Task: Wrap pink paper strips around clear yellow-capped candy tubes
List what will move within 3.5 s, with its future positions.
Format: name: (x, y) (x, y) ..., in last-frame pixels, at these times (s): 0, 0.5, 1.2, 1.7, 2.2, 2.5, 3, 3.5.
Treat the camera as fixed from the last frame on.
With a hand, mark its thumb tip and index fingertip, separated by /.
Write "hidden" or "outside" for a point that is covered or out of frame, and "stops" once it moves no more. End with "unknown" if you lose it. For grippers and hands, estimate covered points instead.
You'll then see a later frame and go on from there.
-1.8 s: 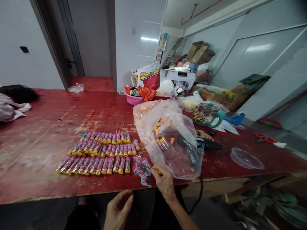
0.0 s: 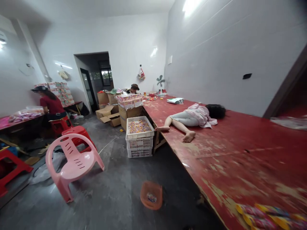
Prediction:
pink paper wrapper: hidden hidden (213, 69) outside outside outside hidden hidden

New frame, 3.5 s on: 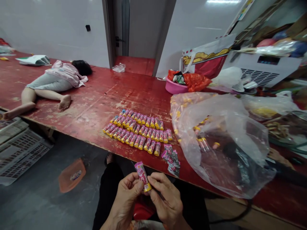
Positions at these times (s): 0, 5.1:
right hand: (153, 187)/(147, 179) (177, 166)/(173, 164)

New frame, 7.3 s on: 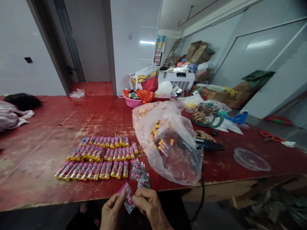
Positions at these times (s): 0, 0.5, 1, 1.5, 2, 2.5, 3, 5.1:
pink paper wrapper: (128, 197) (123, 200) (111, 198) (109, 196) (113, 199) (111, 200) (115, 197) (123, 208)
clear yellow-capped candy tube: hidden hidden hidden (166, 159) (130, 196) (130, 203) (133, 197) (125, 214)
left hand: (127, 193)/(126, 195) (120, 194)/(120, 200) (106, 192)/(110, 195) (106, 192)/(107, 196) (109, 197)/(112, 197) (107, 197)/(110, 199) (110, 194)/(113, 196) (126, 219)/(130, 214)
right hand: (134, 195)/(141, 209) (164, 157)/(160, 157) (165, 153)/(160, 147) (160, 170)/(160, 157) (132, 198)/(136, 187) (131, 206)/(137, 202) (136, 198)/(138, 195) (138, 225)/(131, 217)

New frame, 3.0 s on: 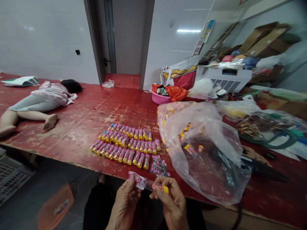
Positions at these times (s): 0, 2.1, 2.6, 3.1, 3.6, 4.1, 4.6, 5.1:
pink paper wrapper: (138, 180) (149, 192) (149, 192) (144, 190) (152, 193) stops
clear yellow-capped candy tube: (156, 187) (151, 198) (151, 197) (146, 195) (152, 197) stops
left hand: (135, 176)/(136, 179) (154, 203)/(154, 201) (152, 200)/(153, 197) (149, 199)/(149, 194) (157, 211)/(153, 198) (155, 206)/(151, 198) (152, 207)/(151, 196) (142, 198)/(148, 196)
right hand: (160, 189)/(162, 187) (161, 213)/(157, 204) (161, 213)/(158, 201) (159, 209)/(154, 208) (153, 195)/(153, 180) (153, 193)/(155, 182) (151, 197)/(153, 179) (151, 191)/(151, 177)

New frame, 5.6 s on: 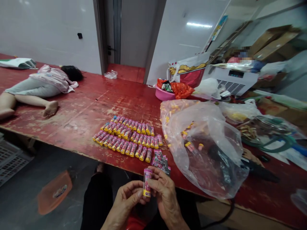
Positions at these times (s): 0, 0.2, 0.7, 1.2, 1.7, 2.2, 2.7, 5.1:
pink paper wrapper: (148, 181) (141, 181) (134, 186) (136, 187) (137, 187) (135, 181) (137, 181) hidden
clear yellow-capped candy tube: (147, 185) (141, 185) (135, 191) (137, 191) (138, 191) (136, 185) (137, 184) hidden
left hand: (144, 190)/(147, 185) (139, 185)/(144, 184) (134, 195)/(138, 190) (138, 199)/(140, 192) (139, 198)/(141, 191) (135, 189)/(139, 183) (138, 195)/(135, 172) unknown
right hand: (148, 179)/(148, 168) (142, 179)/(143, 167) (146, 205)/(139, 196) (149, 206)/(143, 197) (149, 206)/(142, 196) (154, 199)/(146, 196) (138, 185)/(137, 176) (175, 163)/(169, 165)

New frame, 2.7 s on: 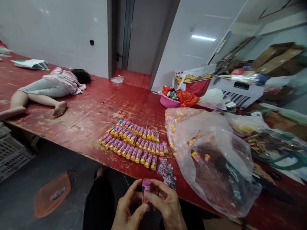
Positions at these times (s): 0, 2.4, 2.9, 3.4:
right hand: (147, 193)/(145, 184) (182, 173)/(176, 175) (171, 171)/(167, 178) (178, 185)/(173, 178)

